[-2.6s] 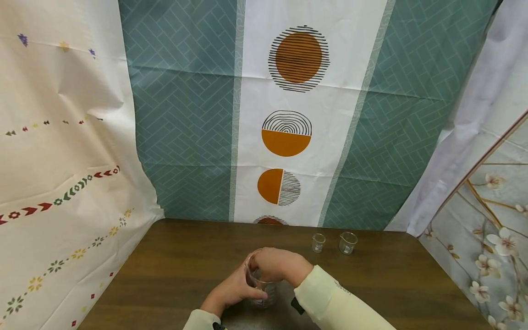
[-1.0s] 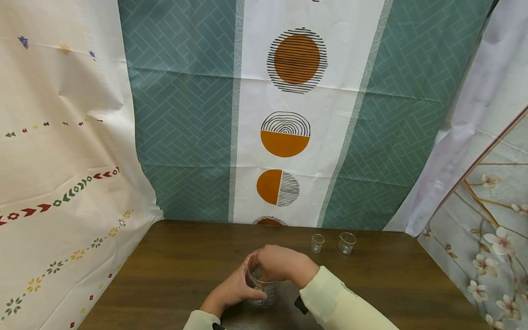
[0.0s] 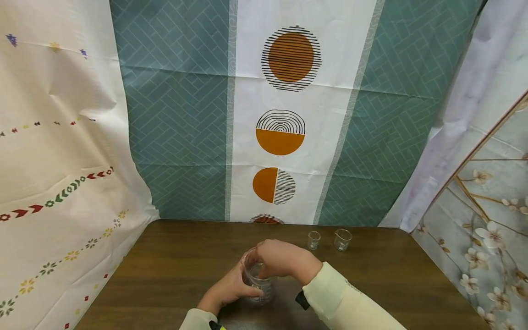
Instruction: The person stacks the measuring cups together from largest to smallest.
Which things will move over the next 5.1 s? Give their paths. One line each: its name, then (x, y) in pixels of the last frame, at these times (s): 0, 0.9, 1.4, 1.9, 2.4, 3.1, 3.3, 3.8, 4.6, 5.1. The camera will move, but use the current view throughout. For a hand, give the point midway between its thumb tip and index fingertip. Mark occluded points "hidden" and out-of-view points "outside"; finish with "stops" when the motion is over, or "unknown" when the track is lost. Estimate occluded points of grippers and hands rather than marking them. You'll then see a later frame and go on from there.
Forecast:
right hand: (252, 274) (255, 271) (257, 269) (256, 266) (259, 266) (262, 258) (263, 257) (266, 256) (270, 253) (272, 252)

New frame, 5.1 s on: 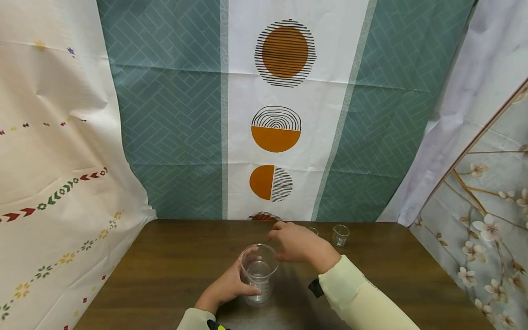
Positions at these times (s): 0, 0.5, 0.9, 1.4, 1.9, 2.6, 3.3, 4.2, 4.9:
right hand: (270, 249) (273, 249) (276, 250) (279, 249) (282, 248) (288, 245) (293, 243) (303, 240) (310, 240)

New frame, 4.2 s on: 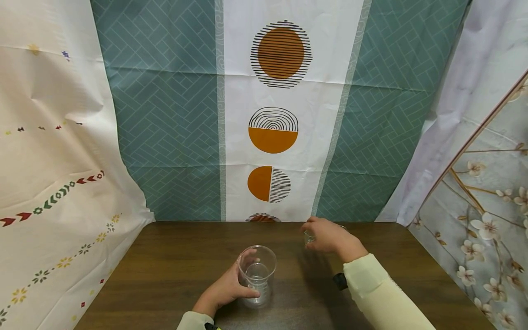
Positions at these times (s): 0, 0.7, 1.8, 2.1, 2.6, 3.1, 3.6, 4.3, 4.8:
right hand: (301, 241) (308, 240) (322, 238) (324, 237) (327, 236) (329, 235) (332, 236) stops

